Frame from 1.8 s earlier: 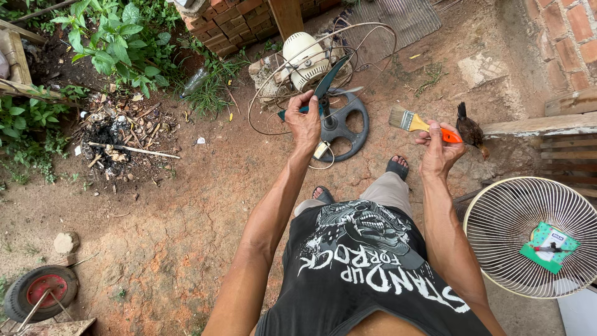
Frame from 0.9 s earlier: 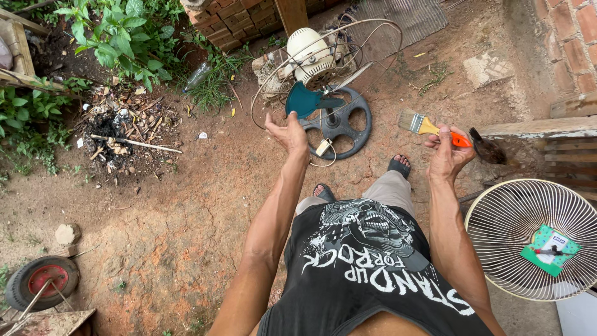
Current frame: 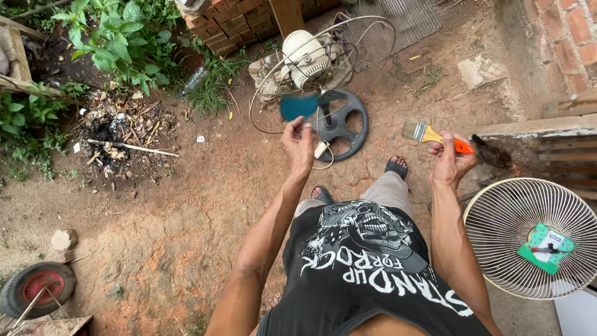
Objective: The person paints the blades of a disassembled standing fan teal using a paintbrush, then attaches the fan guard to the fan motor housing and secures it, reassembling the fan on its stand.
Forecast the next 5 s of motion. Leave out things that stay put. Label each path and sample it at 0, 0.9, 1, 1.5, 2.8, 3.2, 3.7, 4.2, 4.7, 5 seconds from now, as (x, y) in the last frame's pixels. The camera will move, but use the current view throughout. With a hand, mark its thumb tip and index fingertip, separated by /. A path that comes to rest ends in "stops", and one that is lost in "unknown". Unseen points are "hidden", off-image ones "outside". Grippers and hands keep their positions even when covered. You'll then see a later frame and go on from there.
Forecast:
paintbrush with orange-tipped handle: (437, 137) (431, 131) (429, 131) (430, 130) (438, 133) (424, 123) (422, 122) (391, 121) (355, 121) (336, 123)
left hand: (309, 121)/(304, 113) (297, 109)/(289, 107) (296, 109)/(291, 106) (296, 105)/(296, 103) (371, 151)/(374, 136) (307, 121)/(289, 104) (330, 116)/(315, 96) (282, 105)/(258, 94) (320, 108)/(310, 86) (327, 89)/(324, 77)
right hand: (447, 134)/(450, 132) (443, 128)/(447, 125) (441, 127)/(443, 125) (441, 126)/(444, 125) (452, 129)/(459, 128) (438, 122)/(442, 120) (438, 120)/(438, 119) (403, 122)/(402, 118) (358, 134)/(361, 127) (337, 138)/(334, 131)

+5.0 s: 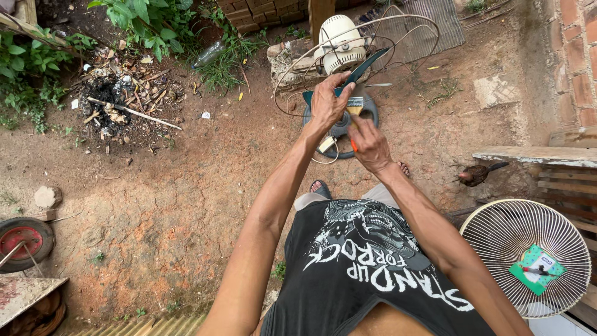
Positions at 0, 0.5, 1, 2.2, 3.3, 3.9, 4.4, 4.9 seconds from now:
paintbrush with orange-tipped handle: (354, 118) (357, 120) (356, 130) (349, 93) (378, 46) (359, 79) (353, 82) (358, 100)
left hand: (353, 82)/(351, 69) (348, 76)/(350, 69) (349, 73)/(350, 61) (326, 92)/(319, 76) (332, 96)/(326, 79) (327, 86)/(324, 71) (321, 82)/(326, 70) (320, 82)/(323, 72)
right hand: (353, 133)/(351, 126) (360, 140)/(352, 129) (357, 145)/(353, 135) (347, 105)/(348, 98) (380, 56)/(384, 51) (360, 89)/(362, 81) (372, 82)/(368, 87) (363, 105)/(365, 104)

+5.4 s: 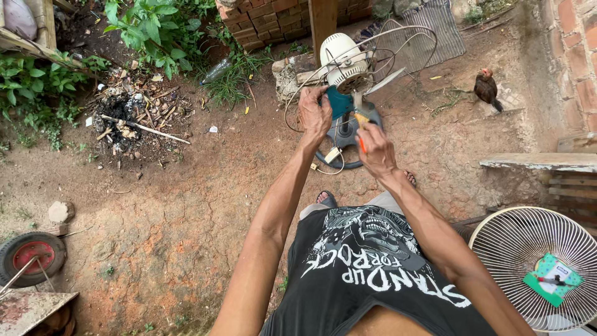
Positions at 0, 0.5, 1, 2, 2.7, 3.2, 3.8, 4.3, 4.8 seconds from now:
paintbrush with orange-tipped handle: (361, 121) (356, 126) (389, 126) (356, 123) (388, 124) (382, 114) (434, 93) (419, 58) (435, 79)
left hand: (325, 92)/(327, 83) (329, 94)/(330, 80) (321, 93)/(323, 84) (335, 79)/(331, 81) (318, 88)/(324, 83) (313, 94)/(318, 88) (318, 91)/(322, 85) (318, 93)/(322, 86) (310, 97)/(316, 92)
right hand: (358, 136)/(359, 131) (356, 134)/(359, 127) (397, 121)/(400, 118) (368, 120)/(369, 114) (400, 117)/(406, 115) (383, 115)/(383, 106) (447, 93)/(447, 94) (435, 28)/(436, 32) (464, 80)/(452, 83)

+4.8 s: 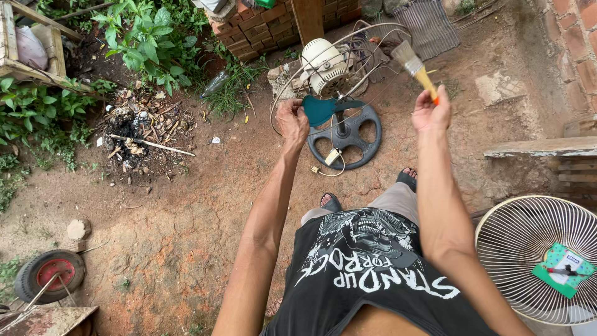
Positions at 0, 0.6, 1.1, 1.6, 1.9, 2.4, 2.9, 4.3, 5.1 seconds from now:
paintbrush with orange-tipped handle: (421, 74) (401, 115) (397, 117) (345, 126) (345, 124) (359, 127) (373, 122) (352, 66) (378, 51)
left hand: (299, 103)/(303, 97) (300, 103)/(302, 98) (307, 91)/(309, 87) (303, 100)/(304, 96) (304, 114)/(295, 97) (306, 102)/(302, 94) (310, 100)/(304, 91) (297, 83)/(293, 69) (298, 84)/(295, 69)
right hand: (450, 73)/(438, 77) (418, 102)/(421, 104) (395, 118)/(398, 115) (350, 130)/(350, 123) (361, 122)/(364, 115) (369, 121)/(373, 117) (379, 118)/(380, 115) (365, 57)/(365, 55) (377, 60)/(380, 54)

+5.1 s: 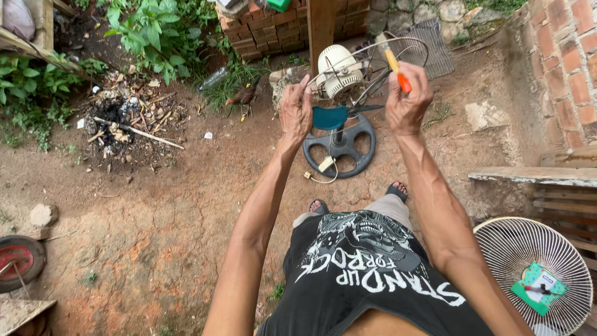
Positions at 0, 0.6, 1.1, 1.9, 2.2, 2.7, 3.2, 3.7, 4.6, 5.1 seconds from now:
paintbrush with orange-tipped handle: (393, 63) (372, 67) (388, 66) (350, 87) (351, 88) (321, 106) (310, 108) (350, 92) (349, 103) (350, 94)
left hand: (310, 86)/(309, 70) (308, 85)/(307, 70) (308, 85)/(308, 70) (308, 85)/(306, 71) (308, 86)/(307, 72) (299, 87)/(295, 75) (292, 92)/(302, 84) (268, 90)/(281, 84) (276, 88)/(288, 87) (293, 95)/(294, 93)
right hand: (391, 71)/(395, 66) (382, 67)/(383, 62) (395, 69)/(397, 66) (350, 98)/(352, 87) (347, 103)/(348, 95) (326, 125)/(323, 119) (310, 112)/(310, 102) (339, 121)/(344, 115) (358, 116)/(359, 110) (351, 99)/(356, 89)

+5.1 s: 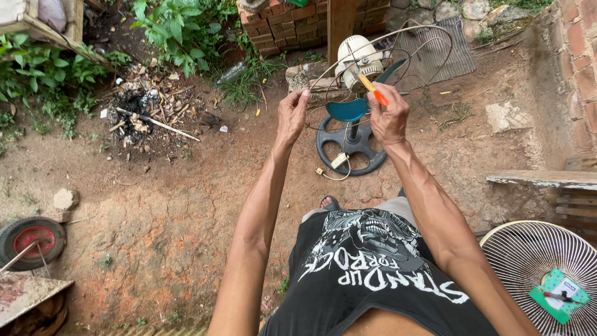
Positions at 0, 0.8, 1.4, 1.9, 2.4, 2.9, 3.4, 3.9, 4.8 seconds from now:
paintbrush with orange-tipped handle: (368, 85) (318, 126) (357, 147) (354, 136) (389, 138) (426, 98) (412, 97) (411, 101) (392, 103)
rear wire fan guard frame: (376, 74) (376, 74) (377, 75) (374, 74) (370, 78) (369, 78) stops
left hand: (310, 85)/(311, 84) (313, 94)/(311, 86) (311, 94)/(309, 89) (306, 98)/(305, 93) (301, 94)/(300, 92) (299, 96)/(298, 96) stops
right hand: (369, 91)/(374, 80) (317, 142)/(312, 128) (359, 143)/(361, 137) (363, 129)/(362, 130) (392, 134)/(392, 131) (432, 95)/(431, 102) (419, 95)/(421, 91) (419, 103)/(420, 99) (399, 100)/(394, 98)

